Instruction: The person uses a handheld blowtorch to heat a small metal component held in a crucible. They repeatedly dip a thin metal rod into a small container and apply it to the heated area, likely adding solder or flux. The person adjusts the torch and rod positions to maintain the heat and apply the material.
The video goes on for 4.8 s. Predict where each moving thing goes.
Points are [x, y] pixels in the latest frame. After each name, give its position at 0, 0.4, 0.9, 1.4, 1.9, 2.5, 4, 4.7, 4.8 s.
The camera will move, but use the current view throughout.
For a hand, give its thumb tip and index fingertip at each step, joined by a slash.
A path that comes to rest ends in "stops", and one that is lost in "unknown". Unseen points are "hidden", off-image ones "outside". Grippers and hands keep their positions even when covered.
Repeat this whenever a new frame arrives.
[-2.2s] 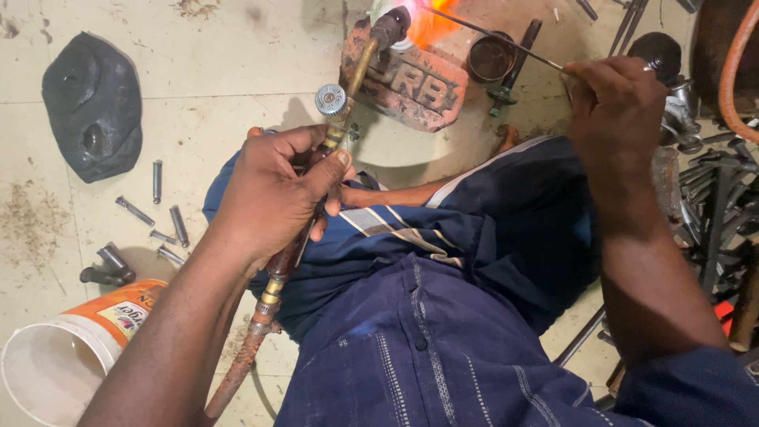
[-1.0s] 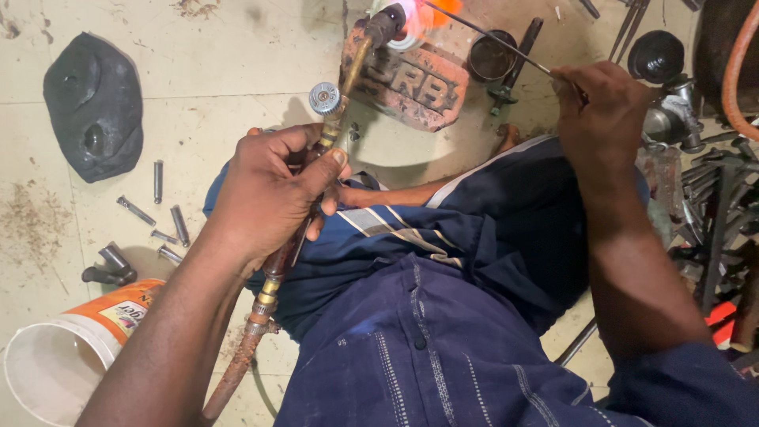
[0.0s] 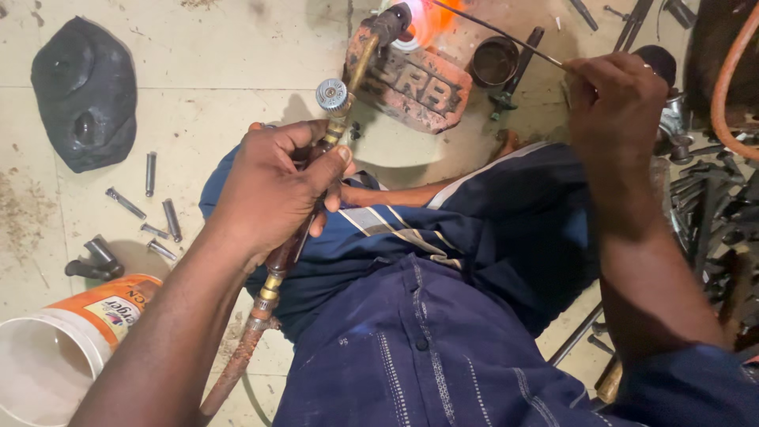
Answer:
brass gas blowtorch: [333, 138] [330, 138] [326, 138] [322, 137] [319, 135] [316, 132] stops
thin metal rod with looped end: [557, 63] [562, 61] [568, 47] [573, 42] [575, 17] [585, 8] outside hidden hidden
left hand: [347, 151]/[350, 170] [345, 150]/[348, 169] [342, 151]/[344, 170] [338, 150]/[341, 169] [334, 150]/[340, 164] [333, 147]/[340, 155] stops
right hand: [578, 68]/[569, 65] [579, 71]/[572, 64] [591, 58]/[576, 48] [601, 48]/[580, 46] [611, 28]/[593, 25] [623, 16]/[606, 13] [635, 17]/[622, 12] [641, 15]/[632, 9] [641, 15]/[632, 9]

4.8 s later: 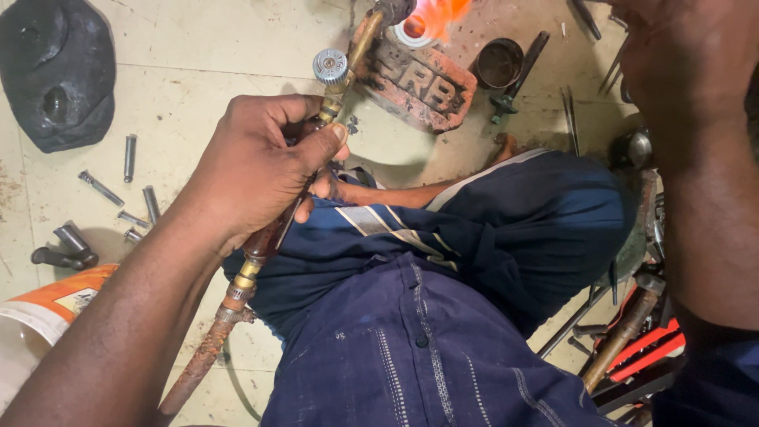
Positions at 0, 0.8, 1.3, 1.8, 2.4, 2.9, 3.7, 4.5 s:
thin metal rod with looped end: hidden [599, 2] outside outside [629, 37] [609, 33] [600, 30] [612, 31]
right hand: [649, 30]/[642, 23] [648, 28]/[643, 21] [646, 26]/[640, 19] [649, 31]/[649, 21] [646, 59]/[644, 41] [617, 42]/[619, 35] [618, 37]/[613, 27] [624, 35]/[622, 30]

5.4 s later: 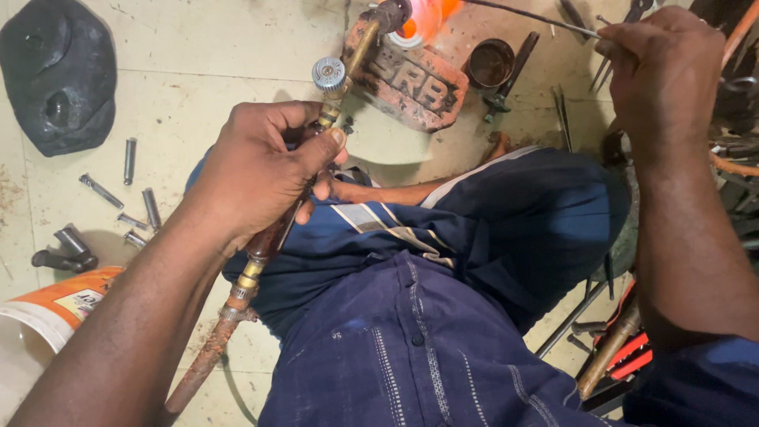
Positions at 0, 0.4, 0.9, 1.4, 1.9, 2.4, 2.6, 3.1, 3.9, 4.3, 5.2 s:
brass gas blowtorch: [325, 122] [326, 120] [321, 119] [319, 120] [319, 121] [334, 129] [346, 132] [331, 131] [346, 132] stops
thin metal rod with looped end: [599, 36] [600, 34] [591, 28] [586, 26] [585, 25] [616, 50] [591, 91] [572, 83] [568, 95] [567, 94] [572, 101]
left hand: [341, 137]/[344, 153] [341, 134]/[342, 153] [338, 133]/[341, 152] [337, 133]/[340, 149] [337, 136]/[340, 157] [350, 143]/[352, 161] [363, 149]/[362, 169] [348, 145]/[352, 165] [361, 148]/[362, 168] stops
right hand: [611, 38]/[611, 35] [616, 39]/[610, 30] [609, 42]/[599, 29] [603, 42]/[597, 33] [602, 35]/[599, 28] [622, 56]/[627, 52] [586, 95]/[604, 96] [585, 88]/[587, 88] [579, 100]/[580, 98] [573, 107]/[589, 102] [584, 108]/[595, 107]

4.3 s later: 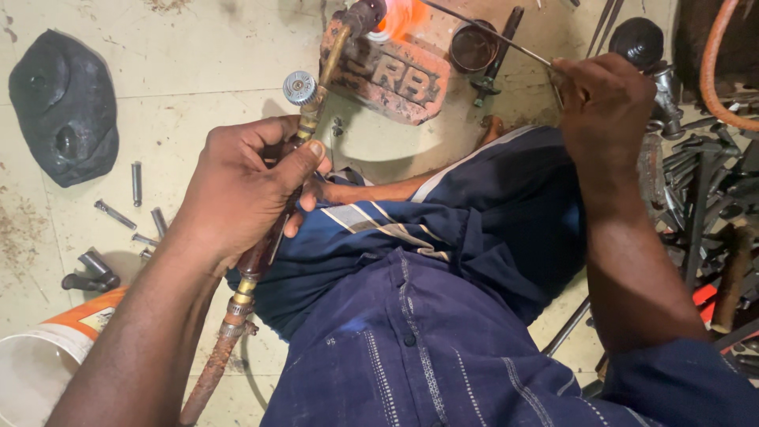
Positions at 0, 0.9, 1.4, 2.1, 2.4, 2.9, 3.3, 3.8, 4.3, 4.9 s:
right hand: [558, 75]/[571, 68] [567, 76]/[575, 73] [569, 73]/[565, 76] [563, 76]/[565, 77] [561, 70]/[574, 74] [567, 71]/[561, 68] [551, 68]/[559, 68] [560, 65]/[554, 63] [572, 57]/[561, 50] [572, 65]/[568, 55]

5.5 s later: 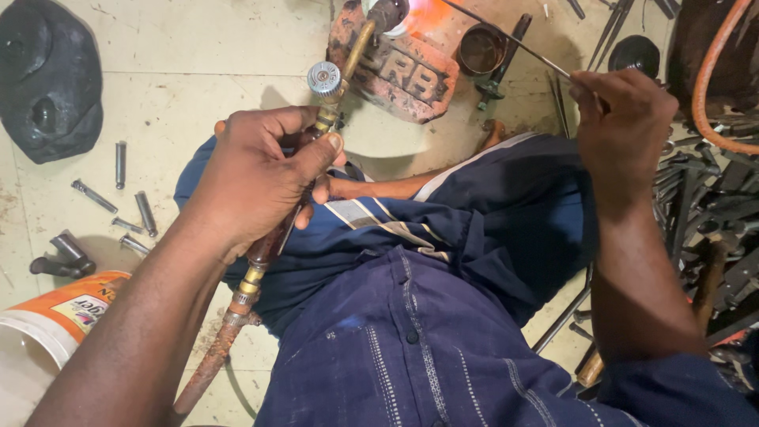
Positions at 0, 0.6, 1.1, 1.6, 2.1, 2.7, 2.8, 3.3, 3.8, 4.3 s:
brass gas blowtorch: [321, 127] [305, 122] [300, 123] [285, 121] [284, 116] [286, 115] [286, 114] [287, 112] [294, 111] [282, 113]
thin metal rod with looped end: [569, 76] [575, 51] [597, 18] hidden hidden hidden hidden hidden hidden [486, 148]
left hand: [340, 140]/[341, 158] [321, 134]/[327, 155] [318, 134]/[323, 155] [303, 130]/[312, 154] [301, 128]/[306, 151] [299, 128]/[305, 151] [300, 127]/[306, 150] [304, 124]/[310, 145] [309, 126]/[315, 148] [303, 121]/[310, 144]
right hand: [580, 81]/[578, 74] [591, 56]/[581, 54] [629, 19]/[609, 16] [650, 3]/[632, 1] outside outside outside outside outside/[626, 4] [519, 194]/[505, 174]

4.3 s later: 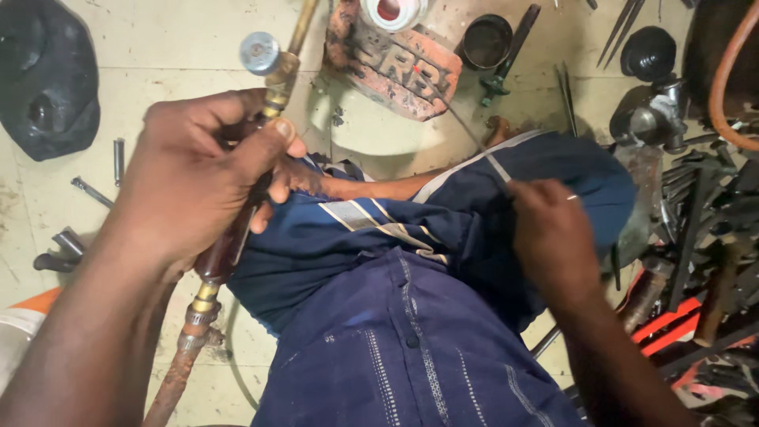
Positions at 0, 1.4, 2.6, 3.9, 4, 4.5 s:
brass gas blowtorch: [268, 119] [286, 119] [283, 98] [274, 92] [277, 94] [300, 109]
thin metal rod with looped end: [489, 154] [474, 178] stops
metal tweezers: [567, 98] [538, 39] hidden outside outside [538, 40]
left hand: [290, 127]/[299, 150] [306, 132]/[316, 147] [307, 110]/[315, 128] [295, 104]/[308, 127] [298, 107]/[308, 132] [320, 127]/[328, 142]
right hand: [523, 202]/[509, 180] [562, 46]/[557, 47] [526, 36]/[522, 33] outside outside [558, 46]/[555, 50]

